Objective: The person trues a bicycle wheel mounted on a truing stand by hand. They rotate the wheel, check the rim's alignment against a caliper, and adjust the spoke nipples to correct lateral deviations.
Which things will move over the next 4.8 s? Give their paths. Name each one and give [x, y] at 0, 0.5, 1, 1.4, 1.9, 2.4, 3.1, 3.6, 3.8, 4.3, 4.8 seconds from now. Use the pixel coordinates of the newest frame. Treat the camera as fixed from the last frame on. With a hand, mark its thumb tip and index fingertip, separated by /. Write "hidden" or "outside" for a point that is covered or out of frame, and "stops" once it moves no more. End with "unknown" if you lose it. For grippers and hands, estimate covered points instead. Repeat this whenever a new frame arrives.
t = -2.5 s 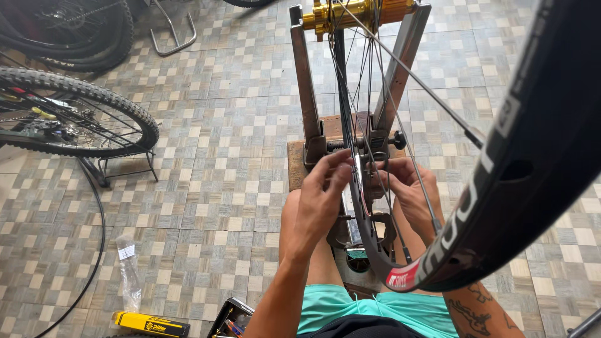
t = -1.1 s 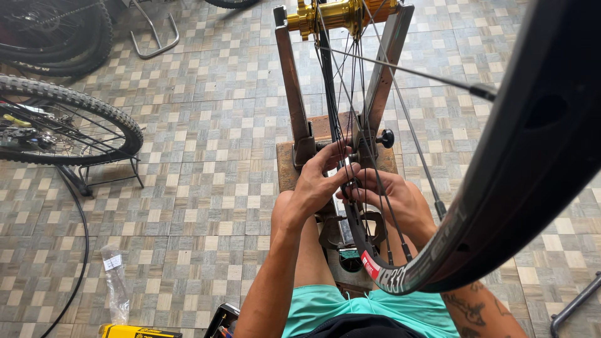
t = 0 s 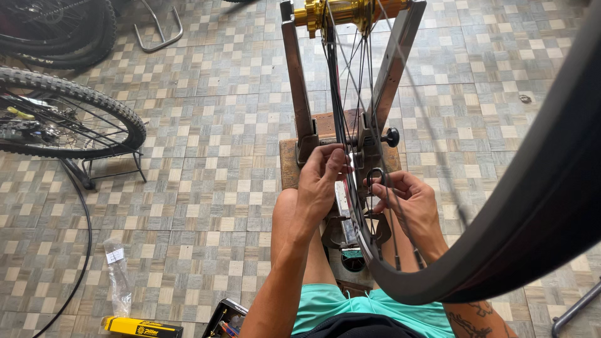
small black loop spoke wrench: [375, 180] [376, 183] [374, 182] [373, 183] [362, 175] [359, 174] [375, 155] [366, 176] [359, 182] [355, 178] [377, 162]
left hand: [339, 154]/[345, 149] [363, 165]/[347, 141] [365, 173]/[351, 145] [367, 176]/[354, 151] [370, 184]/[360, 160] [371, 186]/[358, 162] [368, 174]/[354, 146] [363, 164]/[351, 135] [364, 166]/[352, 135] [360, 163]/[350, 136] [364, 167]/[352, 137]
right hand: [377, 189]/[377, 184] [381, 192]/[379, 187] [376, 193]/[377, 188] [371, 193]/[373, 189] [362, 185]/[364, 181] [356, 184]/[360, 167] [380, 161]/[379, 159] [363, 187]/[366, 182] [356, 190]/[366, 182] [361, 181]/[353, 173] [379, 166]/[377, 164]

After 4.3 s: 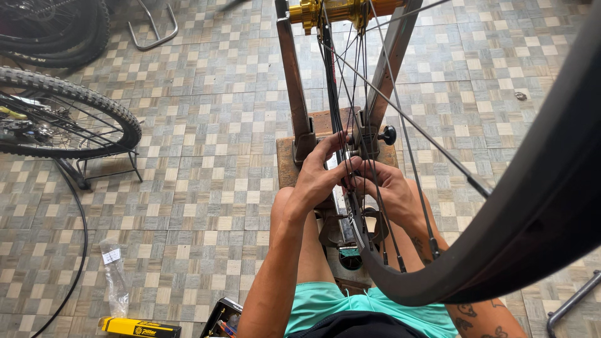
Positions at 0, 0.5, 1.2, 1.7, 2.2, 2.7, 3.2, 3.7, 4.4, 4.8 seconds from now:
small black loop spoke wrench: [351, 177] [373, 160] [372, 176] [370, 176] [364, 178] [358, 171] [352, 172] [353, 171] [362, 185] [357, 184]
left hand: [356, 161]/[347, 134] [360, 165]/[348, 135] [335, 145]/[339, 135] [352, 156]/[338, 135] [355, 173]/[339, 149] [363, 181]/[353, 156] [345, 170]/[348, 159] [364, 170]/[339, 176] [360, 171]/[345, 140] [356, 166]/[335, 155]
right hand: [357, 180]/[349, 171] [376, 164]/[373, 162] [372, 180]/[374, 179] [370, 182]/[372, 182] [364, 180]/[363, 177] [357, 181]/[359, 179] [351, 182]/[354, 182] [354, 180]/[352, 174] [368, 197]/[362, 189] [358, 199]/[360, 191]

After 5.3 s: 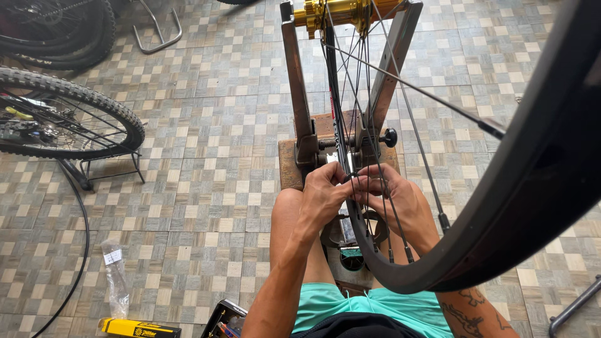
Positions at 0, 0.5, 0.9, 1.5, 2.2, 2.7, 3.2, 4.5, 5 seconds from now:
small black loop spoke wrench: [352, 180] [372, 161] [378, 167] [370, 174] [362, 175] [355, 177] [364, 161] [355, 182] [363, 172]
left hand: [363, 179]/[345, 187] [350, 160]/[330, 136] [362, 163]/[346, 134] [339, 153]/[341, 142] [362, 175]/[357, 159] [357, 180]/[347, 171] [338, 157]/[344, 151] [358, 184]/[350, 182] [347, 160]/[346, 154]
right hand: [361, 192]/[363, 176] [375, 169]/[376, 162] [382, 177]/[381, 171] [374, 183]/[372, 179] [361, 187]/[363, 184] [356, 188]/[362, 173] [370, 170]/[367, 164] [365, 196]/[368, 180] [366, 184]/[365, 175]

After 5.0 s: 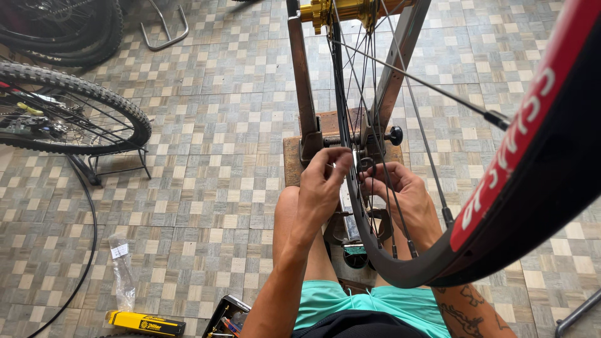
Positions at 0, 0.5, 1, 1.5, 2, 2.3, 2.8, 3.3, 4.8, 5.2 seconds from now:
black bicycle wheel with gold hub: [357, 8] [355, 9] [357, 9] [355, 10] [357, 8] [357, 9] [355, 8] [355, 7] [337, 24] [332, 19]
small black loop spoke wrench: [365, 170] [376, 178] [377, 179] [376, 180] [376, 180] [378, 180] [377, 179] [377, 179] [373, 184] [370, 183]
left hand: [349, 158]/[349, 152] [364, 166]/[356, 147] [335, 147]/[329, 130] [338, 154]/[337, 137] [341, 156]/[339, 139] [341, 158]/[340, 140] [351, 157]/[367, 151] [335, 147]/[338, 131] [335, 166]/[329, 152] [330, 161]/[335, 151]
right hand: [368, 182]/[368, 173] [382, 190]/[384, 181] [382, 191]/[384, 182] [380, 192]/[382, 184] [381, 191]/[381, 184] [381, 190]/[382, 183] [381, 189]/[383, 183] [381, 191]/[382, 184] [378, 198]/[377, 189] [372, 196]/[372, 188]

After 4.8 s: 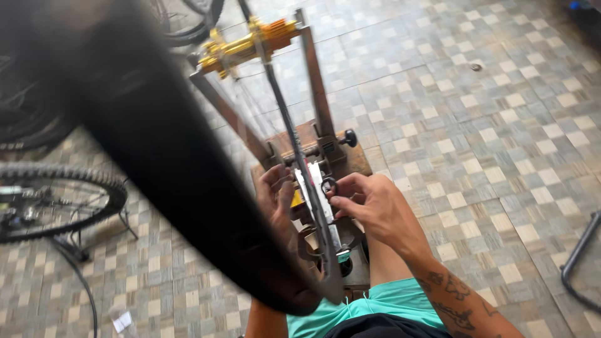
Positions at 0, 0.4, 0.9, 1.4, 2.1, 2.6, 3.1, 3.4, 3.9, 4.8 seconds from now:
black bicycle wheel with gold hub: [246, 49] [236, 47] [226, 45] [232, 44] [237, 43] [233, 44] [266, 29] [243, 34] [245, 35] [253, 34]
small black loop spoke wrench: [330, 189] [325, 190] [313, 195] [305, 208] [314, 185] [321, 190] [332, 185] [329, 181] [323, 186] [307, 202]
left hand: [287, 183]/[282, 169] [278, 182]/[286, 167] [294, 191]/[295, 186] [299, 192]/[303, 189] [289, 193]/[295, 175] [296, 180]/[292, 163] [310, 173]/[303, 153] [301, 184]/[295, 167] [300, 179]/[296, 164] [300, 175]/[295, 154]
right hand: [337, 202]/[336, 193] [330, 202]/[330, 193] [318, 207]/[318, 198] [311, 217]/[314, 209] [320, 198]/[320, 189] [327, 203]/[327, 196] [336, 191]/[338, 181] [335, 194]/[338, 182] [327, 201]/[331, 189] [306, 216]/[316, 202]

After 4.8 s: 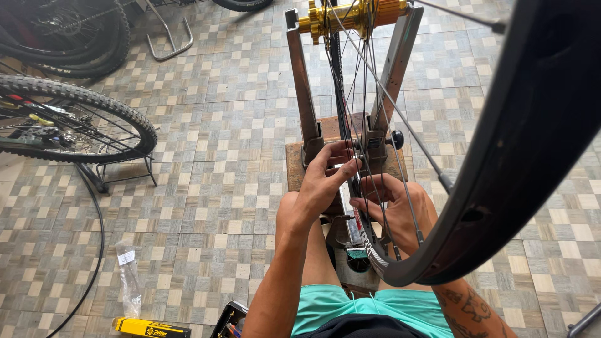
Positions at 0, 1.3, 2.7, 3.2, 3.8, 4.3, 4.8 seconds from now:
small black loop spoke wrench: [357, 191] [378, 184] [369, 187] [356, 192] [358, 177] stops
left hand: [356, 163]/[352, 144] [337, 148]/[340, 138] [355, 161]/[352, 144] [354, 159]/[349, 139] [353, 160]/[348, 139] [359, 170]/[351, 150] [359, 170]/[350, 152]
right hand: [354, 203]/[365, 193] [377, 194]/[382, 188] [373, 196]/[374, 190] [355, 208]/[368, 203] [366, 186]/[364, 183] [366, 182]/[363, 181] [357, 183]/[354, 176]

